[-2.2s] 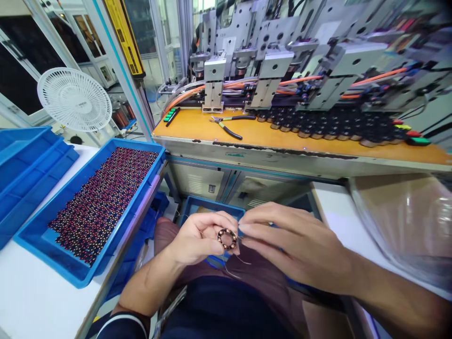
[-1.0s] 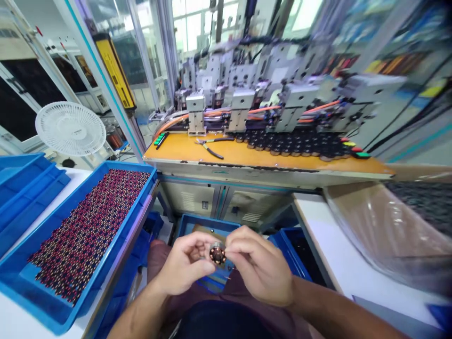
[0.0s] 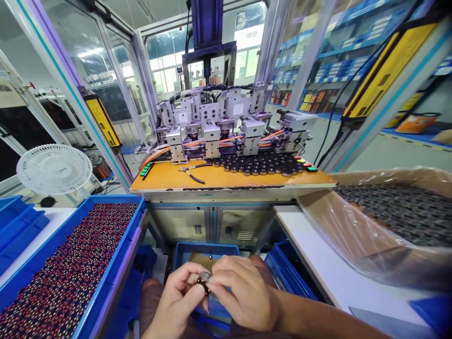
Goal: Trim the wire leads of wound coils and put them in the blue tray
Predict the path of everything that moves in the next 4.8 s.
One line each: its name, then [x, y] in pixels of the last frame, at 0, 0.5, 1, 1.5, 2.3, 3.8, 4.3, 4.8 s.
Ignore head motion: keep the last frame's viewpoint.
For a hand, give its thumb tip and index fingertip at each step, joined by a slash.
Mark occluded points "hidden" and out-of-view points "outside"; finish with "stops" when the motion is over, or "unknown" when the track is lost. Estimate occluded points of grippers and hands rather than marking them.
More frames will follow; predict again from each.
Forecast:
wound coil with wire leads: [203, 282] [200, 277] [199, 269] [205, 291] [199, 281] [208, 270] [203, 269] [203, 270]
left hand: [202, 286]/[209, 281] [179, 288]/[184, 273] [200, 283]/[196, 270] [191, 272]/[210, 286] [202, 295]/[190, 286] [217, 280]/[209, 258] [205, 277]/[206, 261] [203, 279]/[205, 267]
right hand: [214, 282]/[213, 288] [211, 269]/[213, 280] [211, 268]/[213, 283] [211, 277]/[213, 292] [210, 274]/[213, 288] [214, 271]/[211, 267] [207, 272]/[205, 271] [207, 269]/[206, 276]

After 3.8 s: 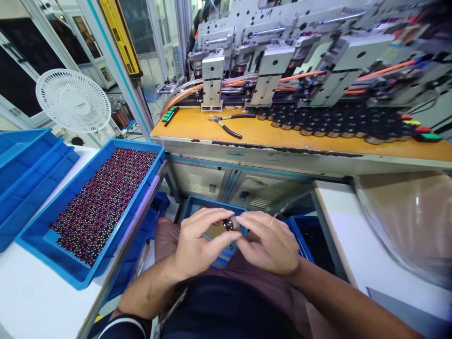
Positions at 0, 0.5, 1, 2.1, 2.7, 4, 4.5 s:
wound coil with wire leads: [230, 224] [226, 223] [225, 223] [195, 219] [183, 227] [200, 217] [200, 216]
green and black wire cutters: [226, 122] [226, 122] [226, 122] [222, 126] [228, 134] [225, 247] [225, 240]
left hand: [240, 235]/[235, 214] [226, 229]/[232, 216] [222, 230]/[229, 221] [197, 229]/[196, 221] [188, 231]/[188, 225] [200, 228]/[201, 219] [200, 229]/[201, 222]
right hand: [237, 227]/[234, 222] [229, 226]/[229, 225] [229, 223]/[228, 230] [220, 137]/[224, 126] [224, 144]/[232, 134] [238, 266]/[218, 230] [236, 260]/[217, 230]

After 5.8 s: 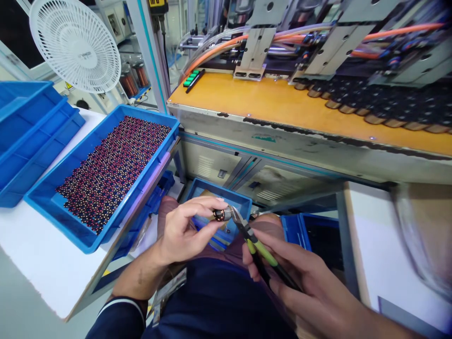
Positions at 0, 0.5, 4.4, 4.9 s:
green and black wire cutters: [256, 248] [254, 246] [252, 62] [252, 62]
left hand: [221, 227]/[212, 216] [219, 227]/[212, 213] outside outside
right hand: [268, 275]/[250, 232] [265, 272]/[243, 232] outside unknown

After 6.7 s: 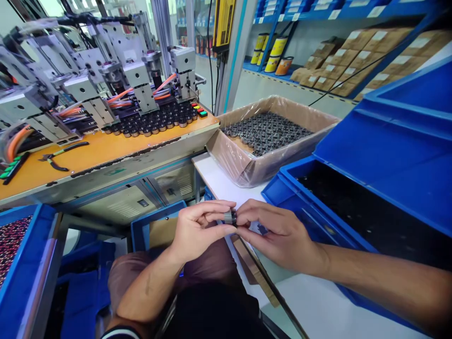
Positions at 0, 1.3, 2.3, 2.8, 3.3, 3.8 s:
silver metal stator core: [228, 218] [228, 230] [230, 232] [231, 233] stops
black plastic end cap: [234, 218] [234, 232] [238, 237] stops
left hand: [237, 236]/[229, 211] [240, 252]/[230, 220] [245, 255]/[233, 220] [245, 255]/[234, 222] [246, 259]/[235, 225] [246, 261]/[237, 224]
right hand: [238, 224]/[241, 230] [242, 233]/[231, 225] [247, 233]/[236, 230] [244, 237]/[239, 231] stops

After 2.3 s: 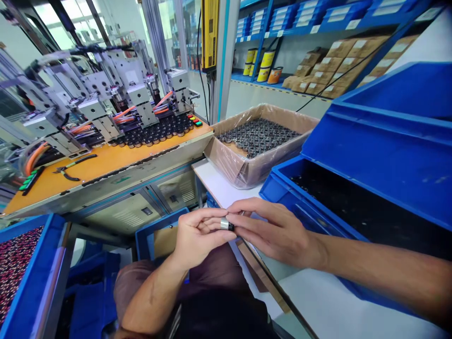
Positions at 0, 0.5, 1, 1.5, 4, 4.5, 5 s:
silver metal stator core: [225, 224] [226, 225] [227, 227] [227, 228] [199, 225] [207, 228] [203, 229]
black plastic end cap: hidden hidden hidden hidden [227, 206] [210, 229] [207, 230]
left hand: [238, 243]/[227, 213] [238, 244]/[227, 215] [240, 247]/[228, 217] [240, 249]/[230, 217] [208, 239]/[204, 216] [218, 245]/[211, 219] [216, 247]/[206, 219]
right hand: [239, 224]/[227, 220] [238, 229]/[231, 221] [239, 232]/[230, 223] [239, 232]/[234, 225] [234, 207]/[220, 205] [217, 226]/[209, 227] [216, 231]/[206, 226]

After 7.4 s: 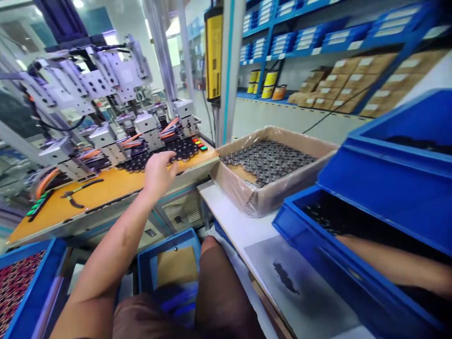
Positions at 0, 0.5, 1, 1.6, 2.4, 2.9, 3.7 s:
silver metal stator core: hidden hidden [245, 192] [203, 276] [220, 283] [221, 284] [221, 288]
black plastic end cap: hidden hidden hidden [226, 275] [227, 286] [228, 287] [228, 292]
left hand: [177, 165]/[176, 157] [255, 174]/[250, 170] [251, 197]/[247, 183] [214, 300]/[207, 265] [237, 312]/[224, 269] [237, 317]/[225, 271] [238, 322]/[226, 274]

